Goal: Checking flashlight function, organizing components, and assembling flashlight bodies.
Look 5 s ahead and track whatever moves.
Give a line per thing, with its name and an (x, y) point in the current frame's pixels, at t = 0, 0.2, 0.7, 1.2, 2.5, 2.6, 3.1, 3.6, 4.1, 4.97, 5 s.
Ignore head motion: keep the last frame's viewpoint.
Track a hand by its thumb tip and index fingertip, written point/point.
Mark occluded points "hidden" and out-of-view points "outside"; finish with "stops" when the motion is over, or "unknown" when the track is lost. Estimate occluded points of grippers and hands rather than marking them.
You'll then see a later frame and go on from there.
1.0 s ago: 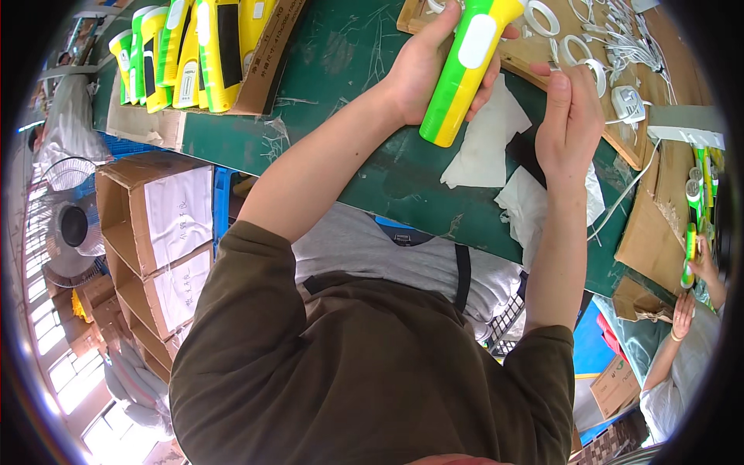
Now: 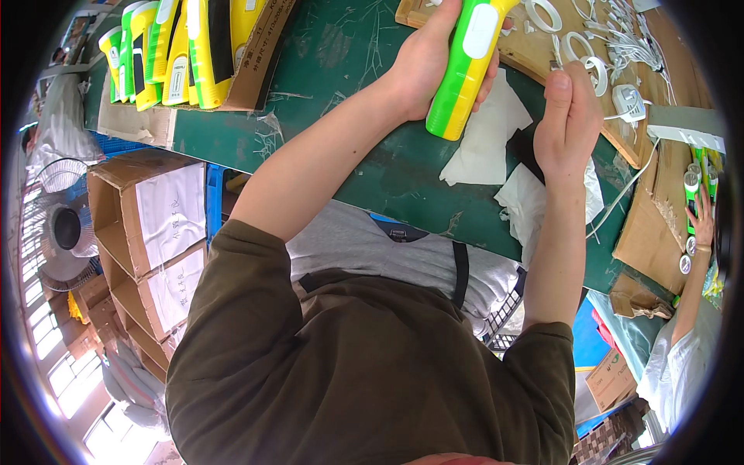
green and yellow flashlight: (470, 56) (473, 58) (472, 54) (479, 43) (549, 352) (531, 336) (567, 267) (579, 244) (586, 258) stops
black plastic crate of flashlights: hidden hidden hidden hidden (535, 278) (532, 273) (514, 290) (513, 289) (528, 296) (500, 307) (500, 308)
white charging cable: (607, 119) (607, 119) (607, 114) (603, 117) (584, 124) stops
left hand: outside/(501, 50) outside/(502, 51) outside/(502, 45) outside/(500, 37) (512, 326)/(519, 306) (500, 322)/(505, 304) (543, 249)/(547, 225) (554, 234)/(563, 213) (525, 234)/(535, 225) (533, 249)/(547, 226) (532, 248)/(547, 227)

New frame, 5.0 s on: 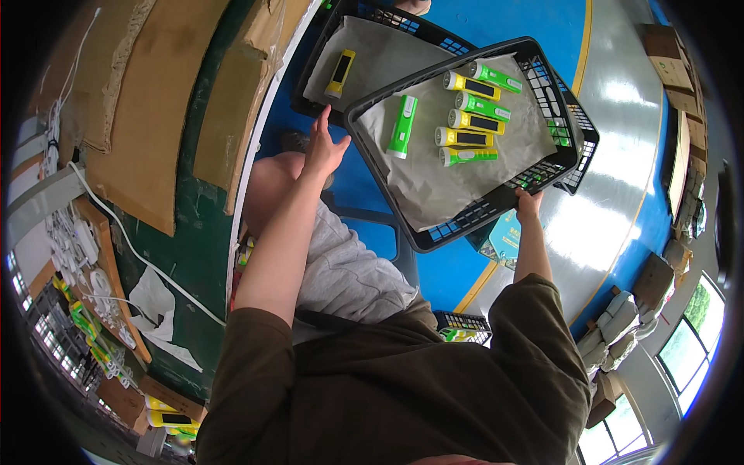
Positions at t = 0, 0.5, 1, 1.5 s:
black plastic crate of flashlights: (463, 139) (445, 124) (447, 114) (454, 109)
left hand: (349, 137)/(323, 110) (348, 168)/(338, 167) (357, 174)/(345, 168) (308, 338)/(290, 337)
right hand: (513, 188)/(529, 180) (517, 153)/(532, 150) (504, 169)/(511, 161) (490, 136)/(506, 125)

